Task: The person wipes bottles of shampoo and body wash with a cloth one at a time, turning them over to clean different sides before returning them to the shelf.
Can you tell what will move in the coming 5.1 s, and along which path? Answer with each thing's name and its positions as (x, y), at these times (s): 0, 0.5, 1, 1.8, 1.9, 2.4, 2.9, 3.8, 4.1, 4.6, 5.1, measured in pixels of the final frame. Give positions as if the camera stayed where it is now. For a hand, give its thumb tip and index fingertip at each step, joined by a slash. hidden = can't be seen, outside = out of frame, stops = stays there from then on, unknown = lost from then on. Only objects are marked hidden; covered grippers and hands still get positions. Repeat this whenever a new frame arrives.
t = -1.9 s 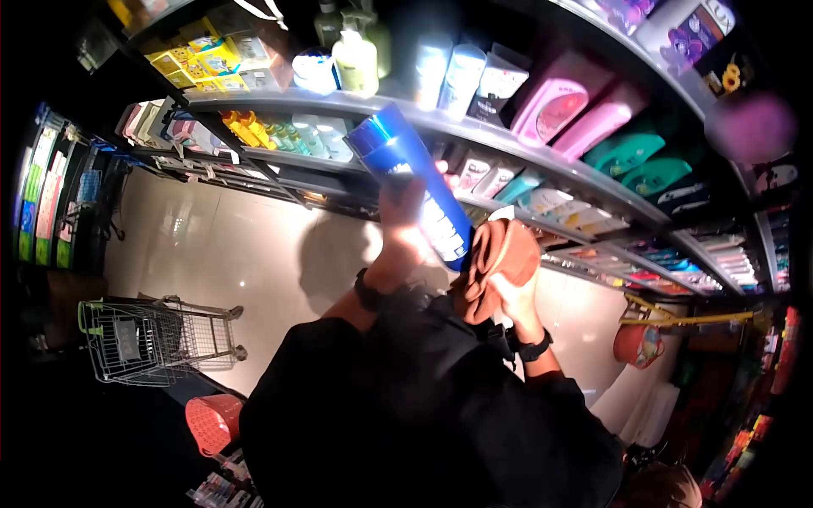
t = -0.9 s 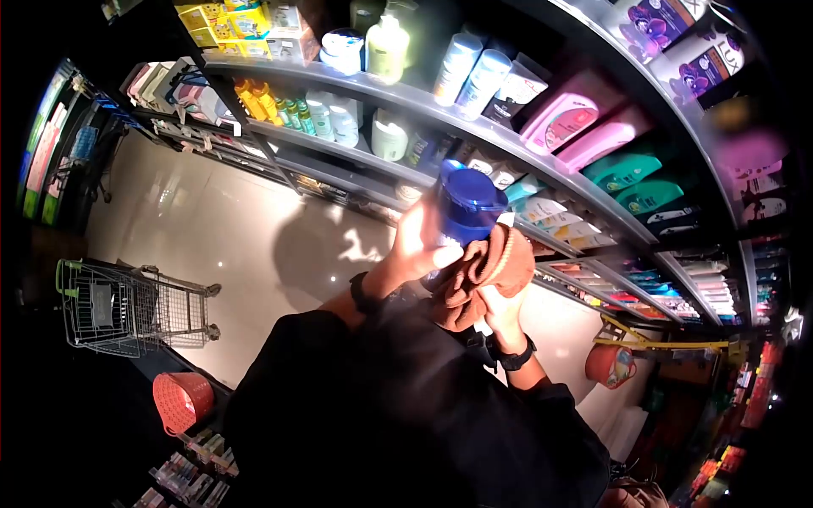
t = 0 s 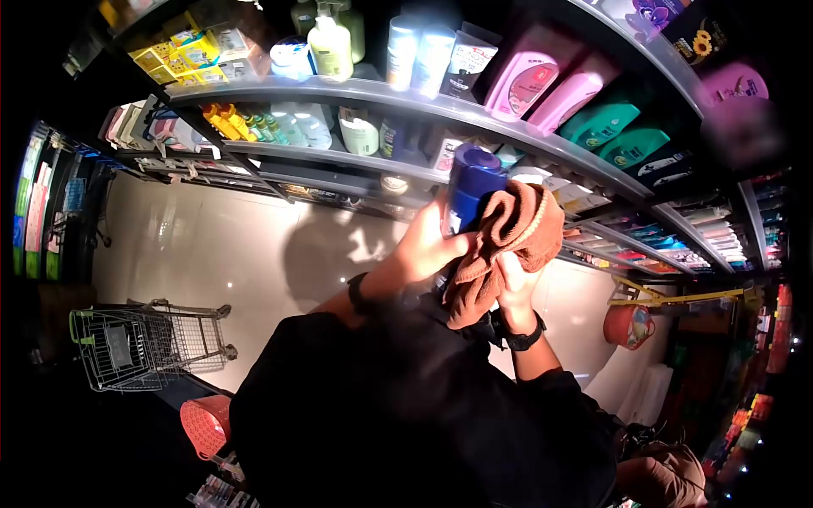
dark blue shampoo bottle: (470, 193) (469, 191) (402, 196) (345, 198) (359, 195) (409, 180) (421, 151) (420, 147) stops
brown cloth: (508, 244) (500, 241) (439, 251) (431, 248) (433, 249) (470, 243) (510, 255) (537, 241) stops
left hand: (477, 246)/(475, 185) (475, 229)/(467, 172) (382, 233)/(406, 175) (293, 215)/(335, 148) (318, 208)/(353, 153) (417, 174)/(399, 151) (443, 155)/(436, 129) (438, 146)/(428, 131) (436, 138)/(426, 120) (419, 131)/(410, 112) (415, 135)/(392, 110)
right hand: (493, 256)/(516, 209) (473, 255)/(495, 203) (423, 266)/(454, 200) (445, 219)/(430, 210) (452, 220)/(435, 213) (481, 230)/(488, 217) (526, 244)/(529, 234) (555, 231)/(553, 218) stops

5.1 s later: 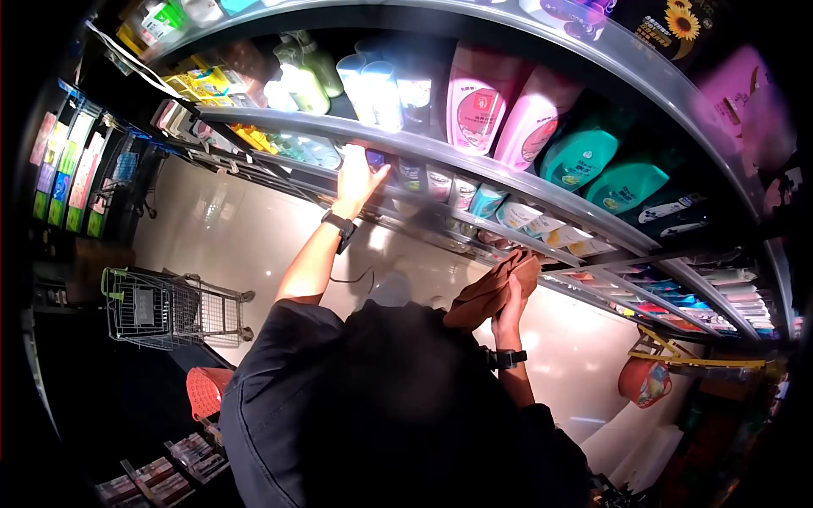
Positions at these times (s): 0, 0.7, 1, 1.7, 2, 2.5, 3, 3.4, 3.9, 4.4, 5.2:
dark blue shampoo bottle: (377, 165) (349, 185) (385, 212) (333, 196) (329, 203) (328, 212) (334, 211) (316, 214) (286, 204) (337, 212) (363, 243)
brown cloth: (495, 287) (488, 283) (456, 276) (321, 253) (289, 240) (288, 245) (284, 234) (264, 239) (330, 249) (297, 264) (324, 253)
left hand: (387, 167)/(364, 142) (362, 182)/(331, 147) (344, 182)/(328, 126) (279, 214)/(310, 172) (280, 230)/(306, 203) (250, 241)/(288, 201) (269, 239)/(292, 202) (241, 229)/(285, 201) (198, 209)/(238, 163) (287, 215)/(300, 191) (322, 263)/(319, 217)
right hand: (515, 276)/(524, 262) (506, 272)/(511, 250) (474, 262)/(461, 246) (308, 265)/(321, 228) (275, 256)/(295, 216) (268, 259)/(299, 215) (264, 250)/(298, 203) (251, 256)/(273, 211) (326, 234)/(348, 211) (286, 271)/(310, 235) (304, 266)/(339, 228)

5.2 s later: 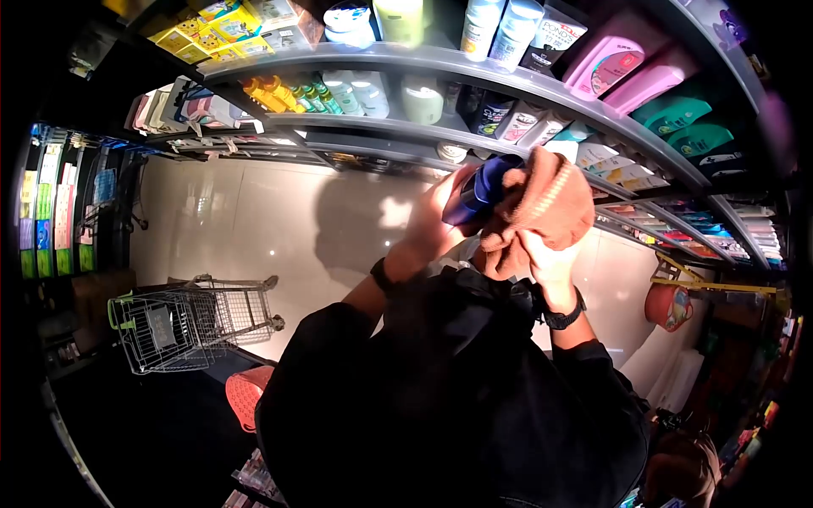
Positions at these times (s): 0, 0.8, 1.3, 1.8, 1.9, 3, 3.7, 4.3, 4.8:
dark blue shampoo bottle: (480, 193) (437, 185) (441, 181) (438, 165) (442, 164) (420, 193) (429, 153) (435, 154) (472, 102)
brown cloth: (540, 207) (500, 172) (505, 166) (484, 218) (488, 212) (481, 209) (493, 210) (524, 206) (557, 202)
left hand: (488, 221)/(476, 165) (442, 191)/(446, 163) (444, 198)/(441, 164) (433, 178)/(428, 130) (430, 158)/(422, 120) (397, 210)/(426, 156) (469, 198)/(432, 127) (415, 159)/(410, 139) (461, 117)/(450, 105)
right hand: (517, 227)/(547, 175) (498, 192)/(516, 155) (496, 158)/(502, 124) (480, 199)/(476, 161) (480, 207)/(489, 165) (462, 210)/(475, 163) (487, 205)/(499, 169) (536, 195)/(528, 173) (563, 192)/(573, 172)

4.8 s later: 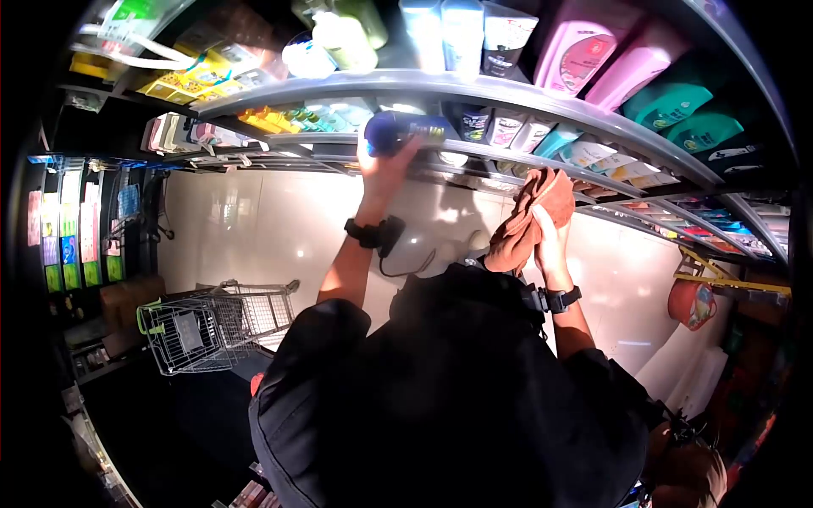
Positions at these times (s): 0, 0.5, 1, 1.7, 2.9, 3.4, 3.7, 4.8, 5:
dark blue shampoo bottle: (404, 132) (457, 117) stops
brown cloth: (533, 216) (569, 219) (574, 212) (577, 207) (510, 215) (555, 212) (565, 211) (596, 260) (612, 237)
pale green pump bottle: (396, 115) (396, 115) (396, 115) (410, 116) (448, 151) (479, 174) (511, 167) (529, 163) (525, 164)
left hand: (418, 139)/(407, 127) (456, 127)/(446, 110) (455, 114)/(434, 123) (428, 115)/(392, 99) (453, 203)/(465, 190) (504, 200)/(507, 196) (542, 196)/(533, 173) (507, 150)/(537, 117) (501, 148)/(529, 112)
right hand: (536, 206)/(553, 181) (579, 209)/(588, 189) (587, 202)/(593, 183) (594, 196)/(600, 177) (494, 238)/(499, 191) (542, 236)/(565, 196) (545, 233)/(577, 188) (581, 231)/(606, 214) (600, 201)/(615, 185)

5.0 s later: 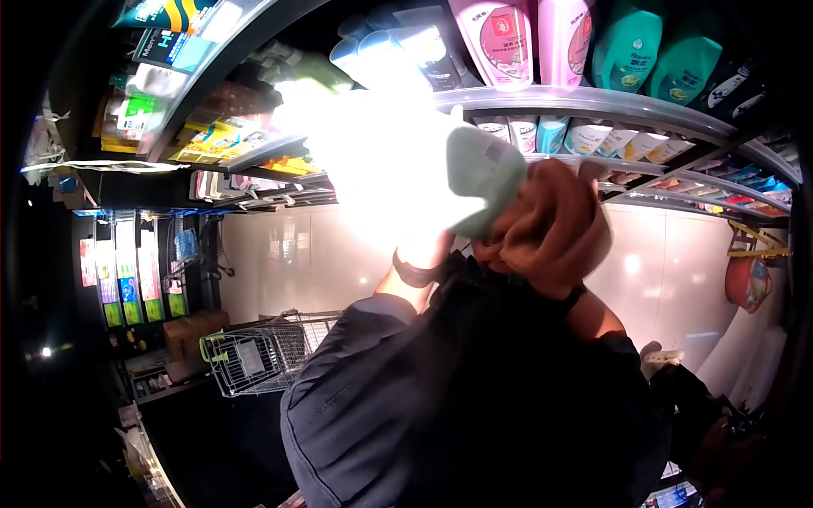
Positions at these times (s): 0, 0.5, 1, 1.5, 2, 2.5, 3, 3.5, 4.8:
brown cloth: (546, 226) (556, 166) (530, 182) (522, 164) (529, 201) (582, 210) (529, 191) (490, 211) (464, 206)
pale green pump bottle: (447, 171) (439, 179) (458, 175) (459, 164) (456, 167) (489, 196) (451, 187) (430, 187) (371, 160)
left hand: (401, 166)/(436, 121) (396, 159)/(425, 114) (438, 157)/(433, 124) (476, 209)/(455, 156) (469, 226)/(469, 197) (484, 257)/(466, 147) (475, 249)/(439, 136) (438, 250)/(435, 170) (369, 180)/(406, 128)
right hand: (522, 189)/(538, 167) (510, 180)/(525, 140) (519, 192)/(522, 128) (505, 184)/(522, 126) (490, 212)/(504, 165) (513, 246)/(513, 216) (469, 226)/(475, 169) (455, 218)/(480, 156) (453, 233)/(459, 175)

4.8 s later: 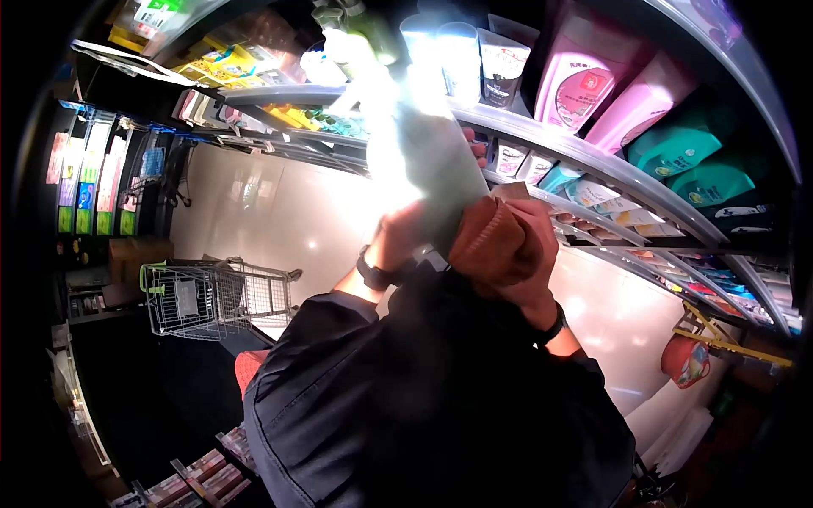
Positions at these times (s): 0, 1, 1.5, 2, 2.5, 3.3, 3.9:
brown cloth: (498, 239) (498, 230) (501, 220) (493, 218) (476, 225) (496, 237) (481, 238)
pale green pump bottle: (429, 163) (422, 170) (421, 192) (414, 198) (395, 186) (388, 133) (401, 131)
left hand: (425, 185)/(465, 138) (454, 207)/(451, 139) (453, 236)/(459, 157) (425, 240)/(451, 186) (406, 207)/(397, 174) (397, 150)/(390, 127) (403, 141)/(408, 125)
right hand: (476, 260)/(505, 209) (477, 248)/(507, 188) (490, 237)/(510, 189) (481, 230)/(498, 185) (476, 205)/(468, 187) (505, 221)/(515, 204) (488, 224)/(501, 208)

